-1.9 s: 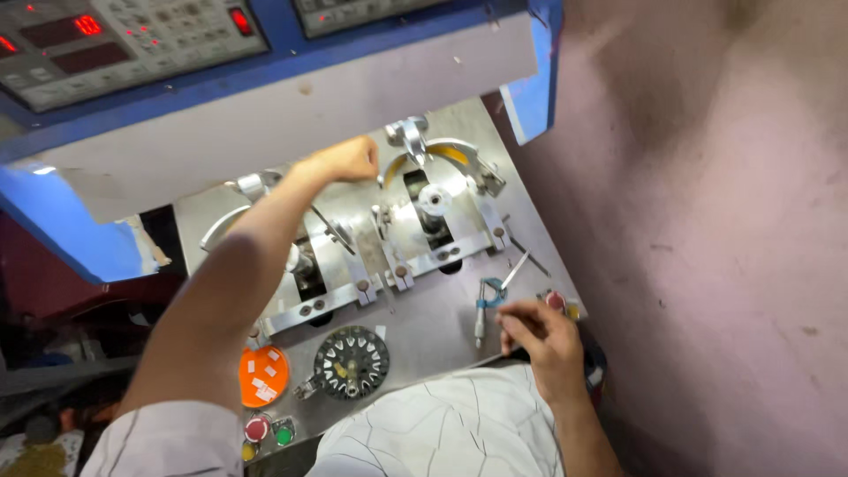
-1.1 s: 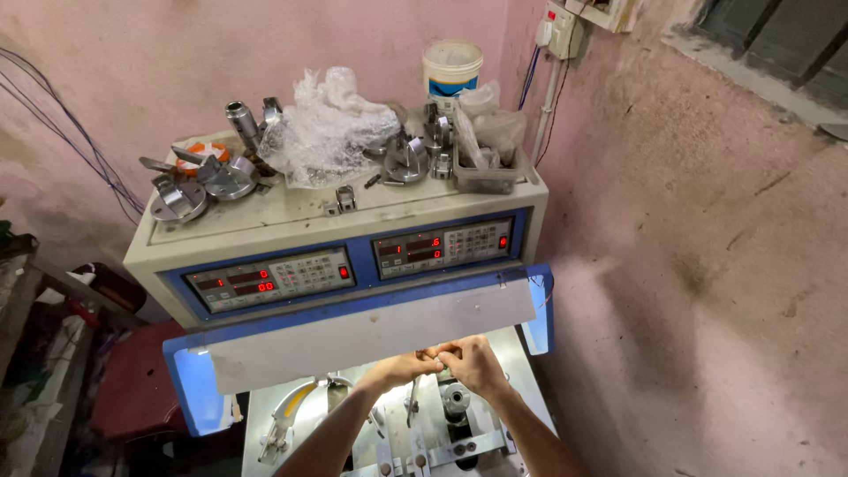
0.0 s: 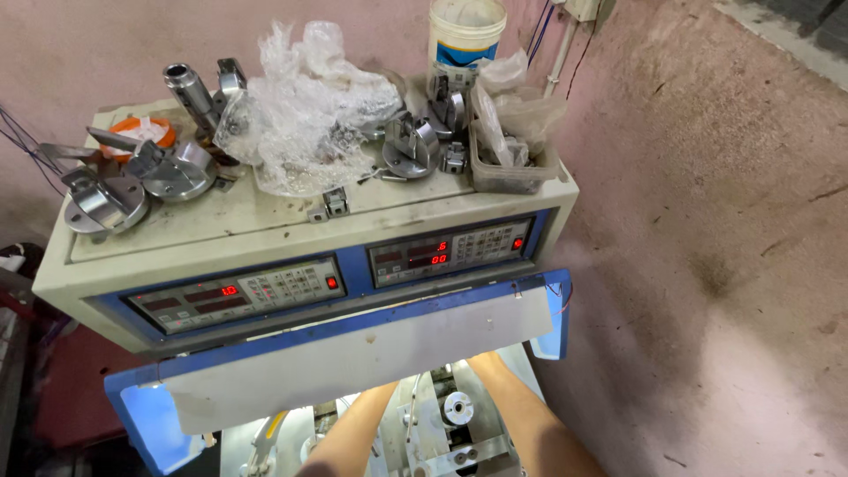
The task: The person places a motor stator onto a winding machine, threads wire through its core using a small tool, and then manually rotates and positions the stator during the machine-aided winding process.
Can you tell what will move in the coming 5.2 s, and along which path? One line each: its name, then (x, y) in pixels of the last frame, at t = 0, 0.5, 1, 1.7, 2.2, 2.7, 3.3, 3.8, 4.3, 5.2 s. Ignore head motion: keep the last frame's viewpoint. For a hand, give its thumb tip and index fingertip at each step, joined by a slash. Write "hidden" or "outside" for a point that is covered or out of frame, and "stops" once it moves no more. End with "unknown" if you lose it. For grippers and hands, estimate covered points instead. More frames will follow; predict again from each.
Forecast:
left hand: (423, 318)/(416, 312) (434, 341)/(430, 335) (440, 338)/(437, 330) (450, 336)/(439, 324) (447, 335)/(437, 323) (444, 334)/(434, 324) (445, 338)/(437, 329) (429, 336)/(422, 329) (427, 341)/(421, 337) (431, 334)/(427, 329)
right hand: (437, 313)/(442, 310) (454, 333)/(457, 327) (459, 323)/(461, 317) (461, 322)/(462, 317) (457, 325)/(459, 319) (455, 323)/(456, 318) (454, 323)/(455, 318) (452, 332)/(452, 327) (450, 347)/(450, 342) (478, 396)/(476, 391)

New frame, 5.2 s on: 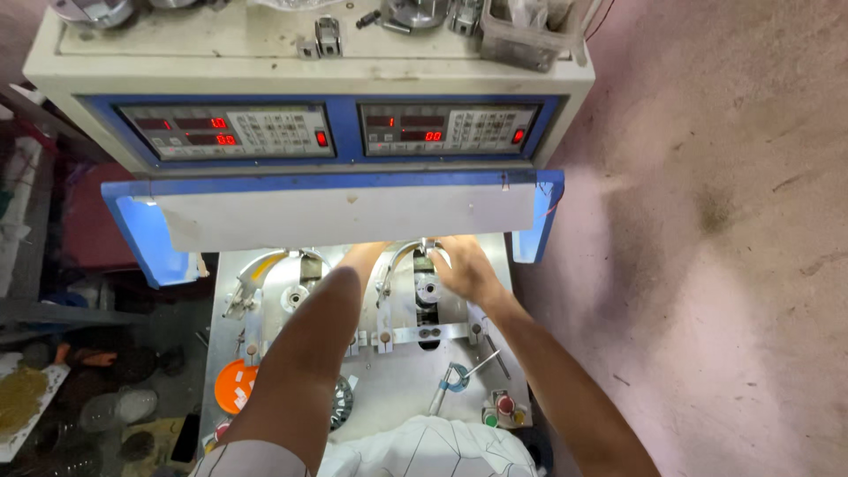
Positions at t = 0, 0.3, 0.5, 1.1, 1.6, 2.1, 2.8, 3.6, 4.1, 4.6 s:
round slotted motor stator with shaft: (339, 400) (339, 400) (339, 400) (339, 400) (339, 400) (339, 400) (319, 412) (379, 349) (430, 308) (438, 304)
thin silver hex key: (482, 363) (469, 375) hidden hidden hidden hidden (385, 393) hidden hidden hidden
left hand: (416, 199)/(414, 195) (422, 197)/(420, 193) (420, 195)/(420, 191) (429, 210)/(431, 204) (432, 212)/(434, 208) (425, 221)/(420, 206) (327, 434)/(307, 412) (356, 384)/(363, 381) (425, 339)/(413, 337) (429, 319)/(407, 313)
right hand: (440, 257)/(439, 251) (478, 381)/(468, 372) (476, 375)/(473, 367) (458, 198)/(457, 189) (458, 194)/(460, 189) (441, 213)/(448, 210) (392, 401)/(392, 393) (386, 386)/(395, 349) (440, 315)/(454, 302) (449, 309)/(456, 300)

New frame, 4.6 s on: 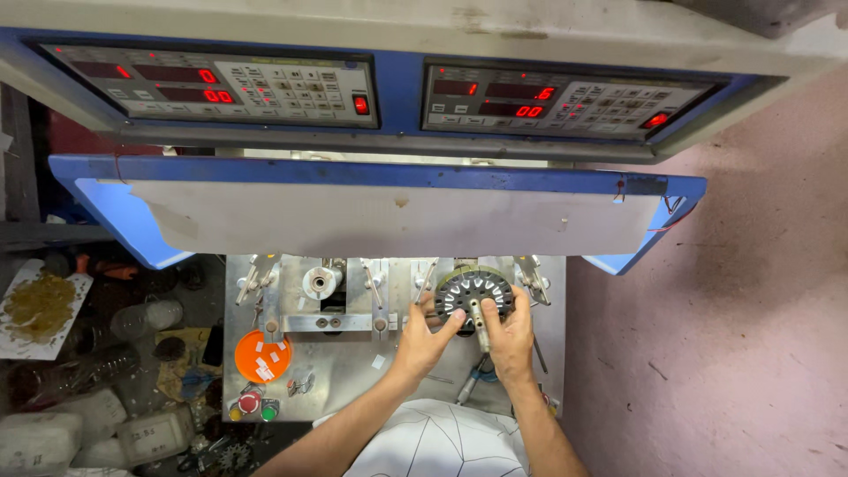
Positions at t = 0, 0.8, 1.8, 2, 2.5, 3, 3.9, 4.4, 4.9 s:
round slotted motor stator with shaft: (474, 298) outside (477, 476) (492, 398) (492, 315) (482, 297) (479, 288) stops
left hand: (461, 312)/(432, 293) outside outside (455, 418)/(458, 396) (485, 305)/(483, 292) (477, 283)/(467, 266) (464, 286)/(462, 264) (469, 284)/(469, 263) (442, 293)/(456, 296)
right hand: (487, 303)/(496, 286) (459, 455)/(415, 428) (476, 437)/(458, 391) (496, 374)/(501, 335) (499, 311)/(507, 291) (486, 298)/(502, 287) (483, 289)/(501, 276) (487, 285)/(508, 275) (464, 326)/(519, 271)

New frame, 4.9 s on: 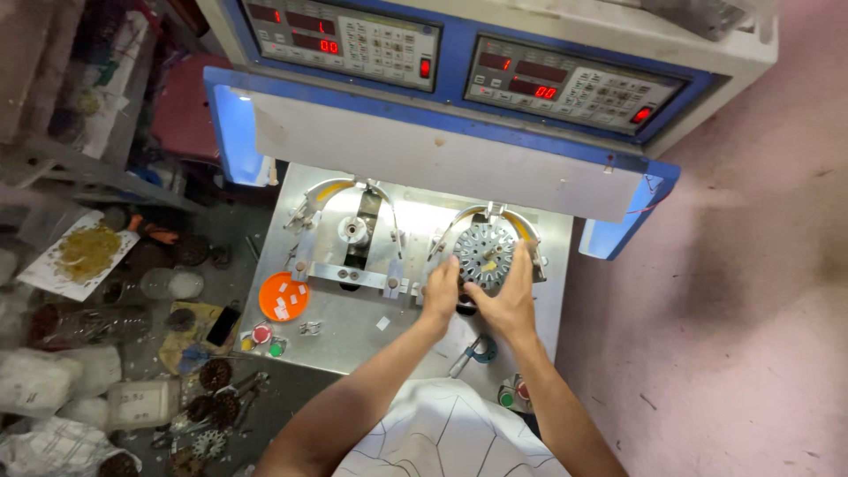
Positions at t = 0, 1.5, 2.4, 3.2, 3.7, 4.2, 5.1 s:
round slotted motor stator with shaft: (485, 256) (476, 263) (469, 269) (477, 261) (474, 262) (474, 263) (477, 257)
thin silver hex key: (439, 352) hidden (416, 363) (498, 307) (499, 299) (509, 294) (517, 287)
left hand: (453, 260)/(464, 272) (448, 247)/(462, 252) (404, 365)/(400, 359) (470, 297)/(472, 286) (473, 292)/(473, 284) (475, 287)/(474, 280) (459, 297)/(439, 258)
right hand: (468, 287)/(522, 244) (452, 288)/(505, 245) (425, 371)/(431, 356) (494, 330)/(499, 322) (495, 323)/(499, 314) (506, 316)/(511, 306) (520, 305)/(525, 285)

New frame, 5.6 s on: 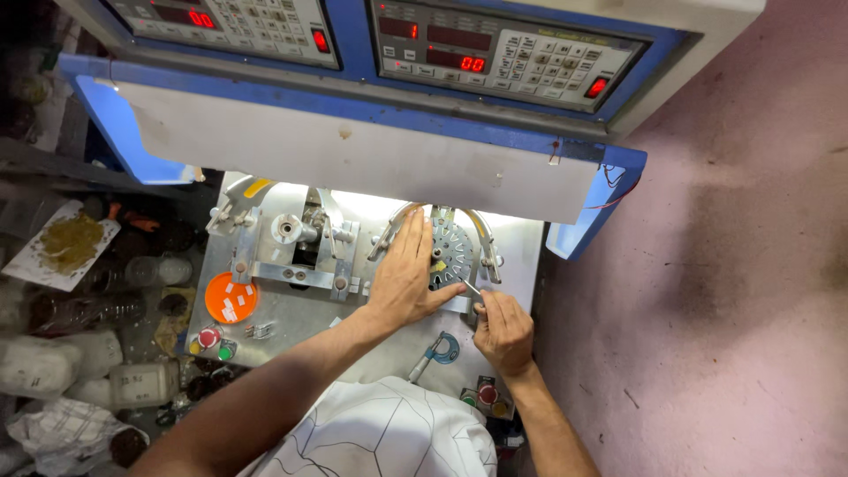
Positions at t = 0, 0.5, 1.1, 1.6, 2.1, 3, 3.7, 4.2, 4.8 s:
round slotted motor stator with shaft: (440, 254) (435, 262) (442, 253) (435, 265) (433, 265) (445, 262) (445, 264) stops
thin silver hex key: (473, 289) (470, 296) (476, 284) (467, 298) (467, 302) (480, 290) (463, 306) (480, 293) (470, 319)
left hand: (465, 291)/(425, 219) (461, 300)/(420, 226) (470, 286)/(437, 218) (458, 298)/(426, 229) (452, 307)/(427, 232) (455, 228)/(444, 244) (472, 229)/(476, 222) (466, 239)/(463, 239) (458, 246)/(451, 254)
right hand: (482, 301)/(485, 290) (478, 305)/(485, 301) (483, 294)/(485, 289) (483, 305)/(470, 313) (466, 307)/(467, 311) (485, 309)/(489, 300) (488, 304)/(483, 305) (495, 301)/(488, 303) (478, 303)/(465, 317)

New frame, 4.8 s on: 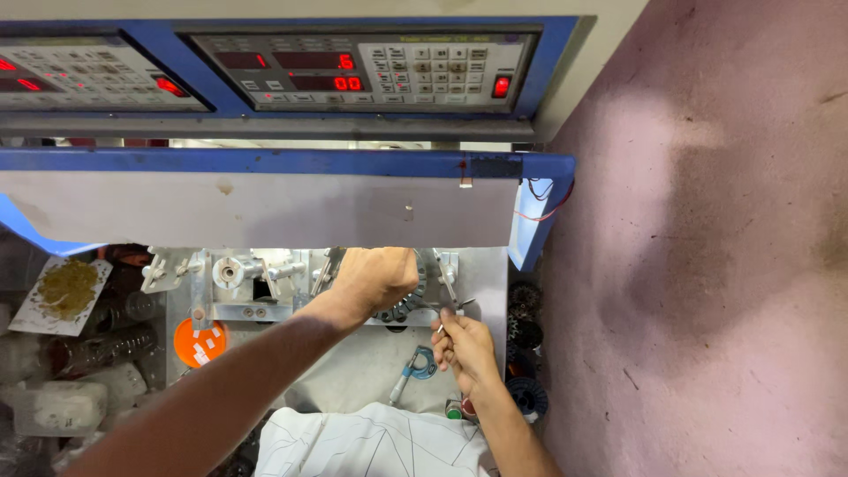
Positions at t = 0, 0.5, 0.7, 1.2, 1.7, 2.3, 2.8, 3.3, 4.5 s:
round slotted motor stator with shaft: (395, 285) (378, 287) (374, 293) (369, 288) (369, 288) (369, 288) (369, 288) (373, 280) (368, 293)
thin silver hex key: (439, 327) (401, 353) hidden hidden hidden hidden (359, 380) (403, 334) (414, 308)
left hand: (405, 263)/(399, 272) (404, 258)/(404, 253) (400, 260)/(405, 253) (329, 367)/(336, 359) (286, 376)/(290, 363) (263, 397)/(268, 382) (364, 356)/(373, 341) (389, 298)/(393, 284) (402, 247)/(401, 248)
right hand: (444, 310)/(434, 325) (411, 331)/(417, 354) (402, 336)/(406, 357) (421, 357)/(422, 378) (358, 338)/(359, 323) (339, 317)/(342, 304) (358, 413)/(357, 405) (407, 354)/(408, 341) (430, 312)/(431, 315)

